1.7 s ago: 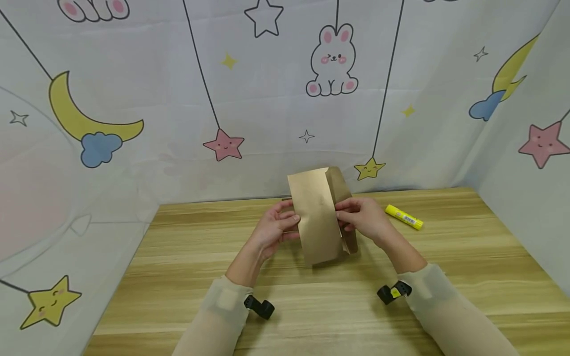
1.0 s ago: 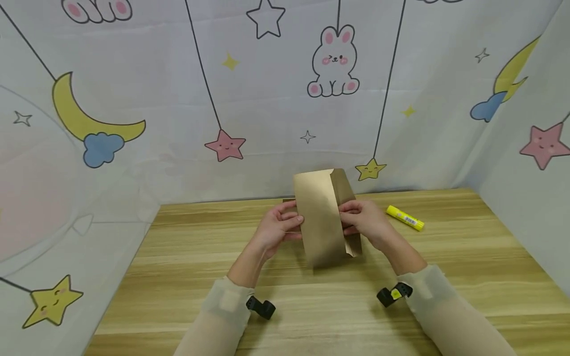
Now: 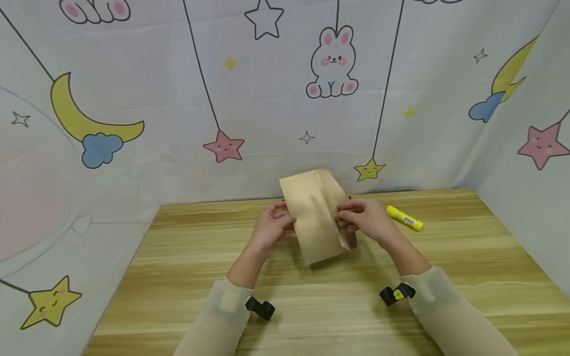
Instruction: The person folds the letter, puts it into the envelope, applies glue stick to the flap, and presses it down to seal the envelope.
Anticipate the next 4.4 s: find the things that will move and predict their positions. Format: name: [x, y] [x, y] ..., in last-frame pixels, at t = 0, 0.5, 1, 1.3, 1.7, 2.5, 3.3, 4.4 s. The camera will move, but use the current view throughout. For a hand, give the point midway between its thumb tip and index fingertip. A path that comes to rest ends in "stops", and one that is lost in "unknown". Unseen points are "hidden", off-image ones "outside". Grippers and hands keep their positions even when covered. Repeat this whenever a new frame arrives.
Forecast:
gold paper envelope: [315, 217] [299, 202] [299, 208] [305, 215] [310, 227] [317, 251] [320, 255] [320, 255]
left hand: [288, 211] [277, 208] [286, 218] [278, 219] [264, 221] [271, 246] [275, 254] [273, 223]
right hand: [332, 211] [344, 203] [329, 218] [335, 219] [341, 226] [349, 242] [352, 249] [367, 227]

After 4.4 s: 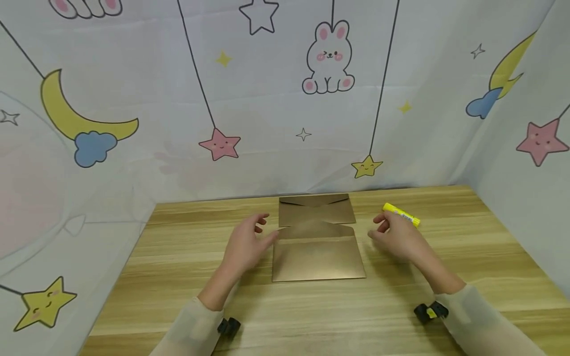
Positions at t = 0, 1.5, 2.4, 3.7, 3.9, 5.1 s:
yellow glue stick: [403, 215] [393, 210] [375, 205] [309, 223] stops
yellow glue stick cap: [387, 207] [387, 208] [370, 190] [324, 216] [322, 216] [318, 221]
right hand: [364, 227] [383, 210] [363, 195] [311, 217] stops

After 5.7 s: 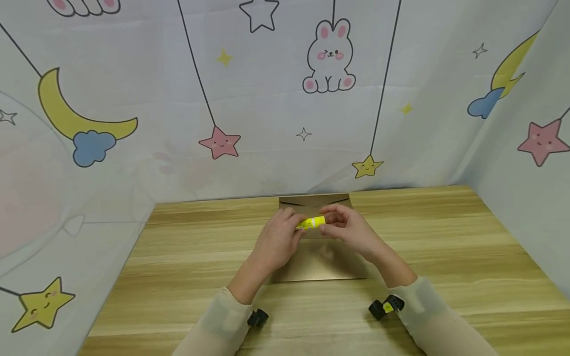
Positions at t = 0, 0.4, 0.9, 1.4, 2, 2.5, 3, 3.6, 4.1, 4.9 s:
yellow glue stick: [306, 224] [306, 225] [306, 224] [306, 224] [303, 222] [301, 221] [302, 220] [298, 218] [295, 214] [294, 211]
yellow glue stick cap: [320, 221] [319, 223] [318, 221] [321, 221] [339, 212] [379, 205] [389, 208] stops
left hand: [301, 225] [302, 225] [301, 225] [300, 225] [297, 223] [299, 222] [298, 220] [294, 216] [290, 211] [289, 210]
right hand: [315, 220] [315, 220] [314, 220] [316, 222] [332, 211] [370, 202] [381, 205] [378, 196] [333, 203] [302, 220]

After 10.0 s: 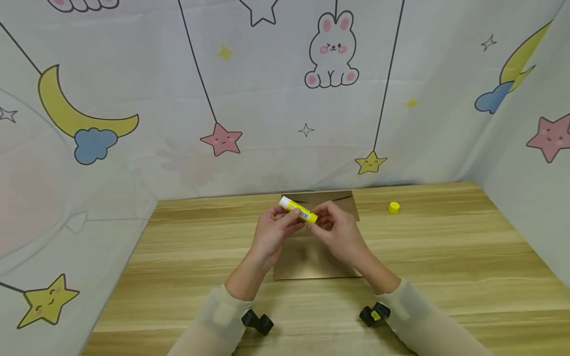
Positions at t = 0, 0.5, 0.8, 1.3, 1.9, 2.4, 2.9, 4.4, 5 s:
yellow glue stick: [298, 210] [298, 210] [298, 210] [298, 208] [298, 208] [303, 206] [324, 200] [336, 235] [317, 240]
left hand: [294, 209] [293, 209] [293, 209] [293, 208] [293, 208] [298, 209] [288, 211] [289, 254] [289, 254]
right hand: [305, 219] [305, 218] [305, 220] [304, 217] [305, 217] [307, 211] [328, 204] [328, 228] [307, 233]

